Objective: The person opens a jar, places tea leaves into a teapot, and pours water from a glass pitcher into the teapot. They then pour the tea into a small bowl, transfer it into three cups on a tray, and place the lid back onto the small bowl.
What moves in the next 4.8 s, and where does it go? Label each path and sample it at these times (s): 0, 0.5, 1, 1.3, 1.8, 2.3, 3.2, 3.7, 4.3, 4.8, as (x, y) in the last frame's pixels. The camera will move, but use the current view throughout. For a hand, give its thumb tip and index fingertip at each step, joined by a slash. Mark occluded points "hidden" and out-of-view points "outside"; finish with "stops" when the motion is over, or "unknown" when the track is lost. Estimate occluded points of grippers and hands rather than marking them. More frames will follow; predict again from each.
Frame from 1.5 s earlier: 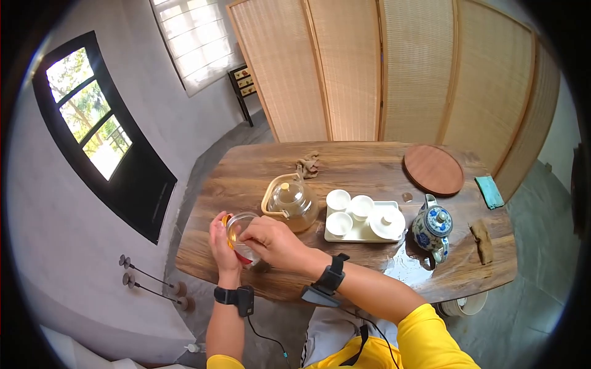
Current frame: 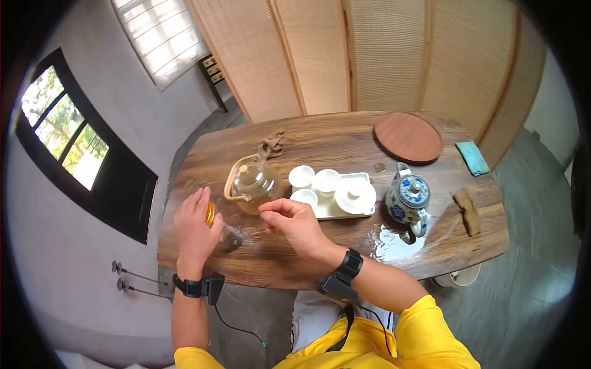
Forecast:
gold jar lid: (210, 213) (198, 215) stops
white porcelain bowl lid: (355, 195) (355, 195) (356, 188) (334, 194) (323, 224) (331, 220) (371, 194) (356, 195) stops
blue floral teapot lid: (414, 190) (414, 190) (414, 190) (414, 190) (414, 190) (414, 190) (414, 190) (420, 187) (403, 194) (384, 234)
left hand: (215, 217)/(206, 191) (344, 200)/(342, 185) (357, 187)/(351, 175) (331, 194)/(328, 184) (315, 225)/(317, 214) (325, 222)/(325, 209) (381, 192)/(382, 176) (419, 191)/(418, 177) (402, 200)/(403, 182) (383, 240)/(385, 228)
right hand: (265, 212)/(259, 209) (364, 171)/(361, 165) (374, 175)/(371, 169) (363, 183)/(361, 180) (355, 190)/(356, 188) (356, 188)/(354, 182) (429, 160)/(429, 158) (431, 166)/(431, 164) (424, 169)/(424, 168) (414, 179)/(416, 179)

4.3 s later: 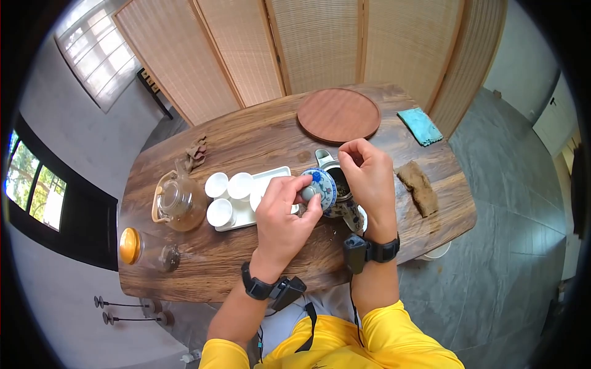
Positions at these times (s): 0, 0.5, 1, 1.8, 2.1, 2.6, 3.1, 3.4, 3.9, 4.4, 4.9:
blue floral teapot lid: (318, 190) (310, 235) (315, 234) (305, 234) stops
glass pitcher with bamboo handle: (180, 203) (180, 203) (180, 203) (180, 203) (180, 203) (182, 202) (180, 200) (170, 192) (217, 196) (262, 205) (274, 203)
left hand: (315, 198)/(310, 178) (306, 243)/(306, 230) (309, 239)/(307, 227) (178, 199)/(164, 184) (175, 218)/(159, 212) (157, 199)/(149, 197) (151, 189)/(153, 194) (136, 181)/(141, 183) (159, 168)/(175, 167) (228, 152)/(239, 156) (271, 141)/(268, 151)
right hand: (343, 154)/(343, 152) (333, 167)/(337, 166) (337, 157)/(338, 155) (324, 148)/(332, 157) (321, 151)/(327, 159) (315, 155)/(321, 163) (319, 153)/(324, 159) (323, 150)/(326, 154) (331, 161)/(333, 159) (257, 236)/(261, 206) (267, 235)/(280, 198)

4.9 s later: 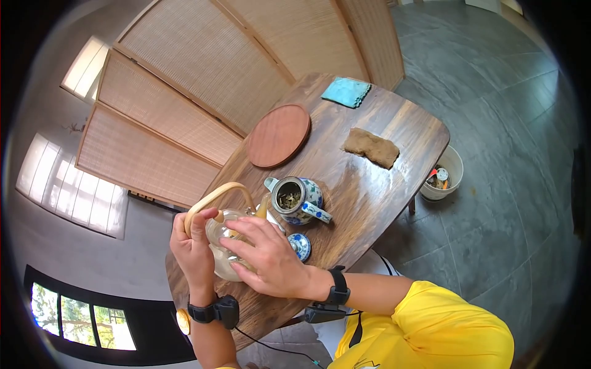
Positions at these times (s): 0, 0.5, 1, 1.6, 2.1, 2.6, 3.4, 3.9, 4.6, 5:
glass pitcher with bamboo handle: (232, 243) (231, 243) (231, 241) (232, 241) (232, 242) (235, 240) (236, 238) (238, 232) (184, 262) (188, 272)
left hand: (198, 212)/(208, 214) (199, 207)/(209, 211) (202, 199)/(211, 205) (206, 196)/(213, 202) (207, 198)/(213, 204) (208, 194)/(215, 201) (212, 189)/(219, 199) (198, 198)/(211, 204) (142, 258)/(153, 255) (161, 268)/(168, 268)
right hand: (236, 265)/(224, 239) (235, 266)/(222, 238) (236, 263)/(225, 232) (234, 263)/(226, 230) (235, 265)/(227, 233) (238, 262)/(229, 229) (239, 258)/(231, 224) (241, 264)/(232, 237) (270, 293)/(259, 284) (281, 289)/(272, 282)

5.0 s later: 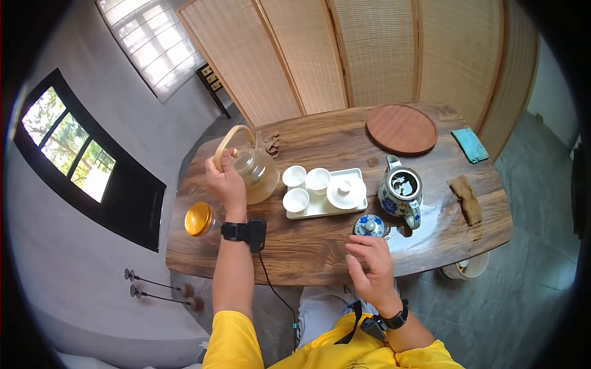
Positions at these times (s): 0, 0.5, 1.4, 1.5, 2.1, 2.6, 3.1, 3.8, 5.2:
blue floral teapot lid: (369, 228) (369, 228) (364, 228) (363, 228) (400, 180) (401, 176) (401, 180) stops
left hand: (224, 149)/(228, 154) (229, 163)/(229, 170) (233, 186)/(218, 183) (234, 188)/(220, 186) (271, 229)/(257, 214) (283, 255)/(284, 250) stops
right hand: (351, 258)/(350, 247) (370, 241)/(371, 231) (365, 229)/(372, 223) (365, 229)/(372, 224) (404, 180)/(410, 172) (404, 175)/(410, 170) (403, 179)/(408, 172) (401, 178)/(409, 174) (351, 244)/(363, 250)

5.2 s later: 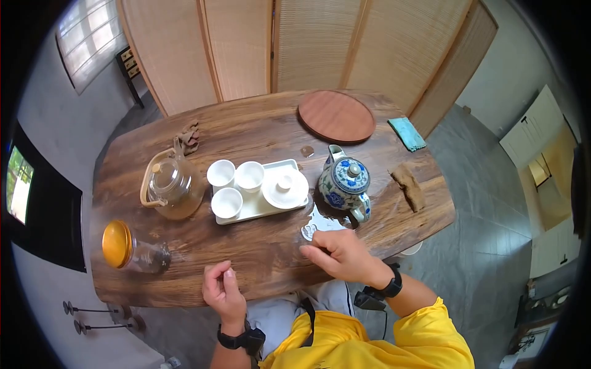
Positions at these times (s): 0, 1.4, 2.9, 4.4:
white porcelain bowl lid: (284, 186) (286, 182) (289, 236) (283, 235)
left hand: (227, 271)/(226, 264) (295, 185)/(288, 173) (291, 241)/(290, 225) (364, 206)/(366, 184)
right hand: (304, 251)/(319, 254) (362, 196)/(357, 210) (362, 195)/(357, 208) (367, 193)/(360, 205)

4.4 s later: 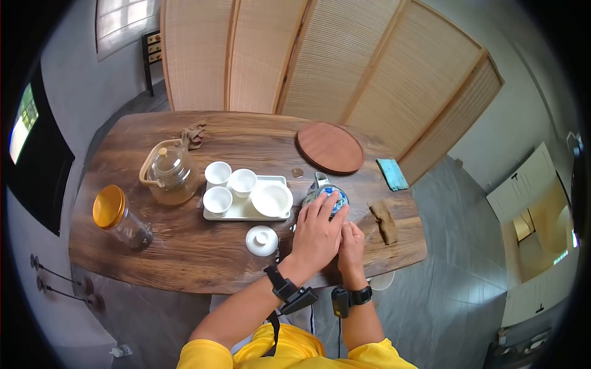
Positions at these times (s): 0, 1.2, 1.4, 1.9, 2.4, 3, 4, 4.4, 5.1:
blue floral teapot lid: (332, 197) (336, 202) (339, 201) (335, 200) (327, 195) (321, 192) stops
left hand: (339, 227)/(345, 208) (336, 224)/(347, 207) (339, 225)/(351, 207) (339, 223)/(347, 202) (333, 221)/(339, 195) (328, 221)/(330, 191) unknown
right hand: (344, 218)/(336, 227) (351, 218)/(344, 229) (354, 217)/(352, 231) (357, 214)/(359, 228) (350, 203)/(351, 218) (344, 195)/(347, 212) (340, 188)/(346, 205) stops

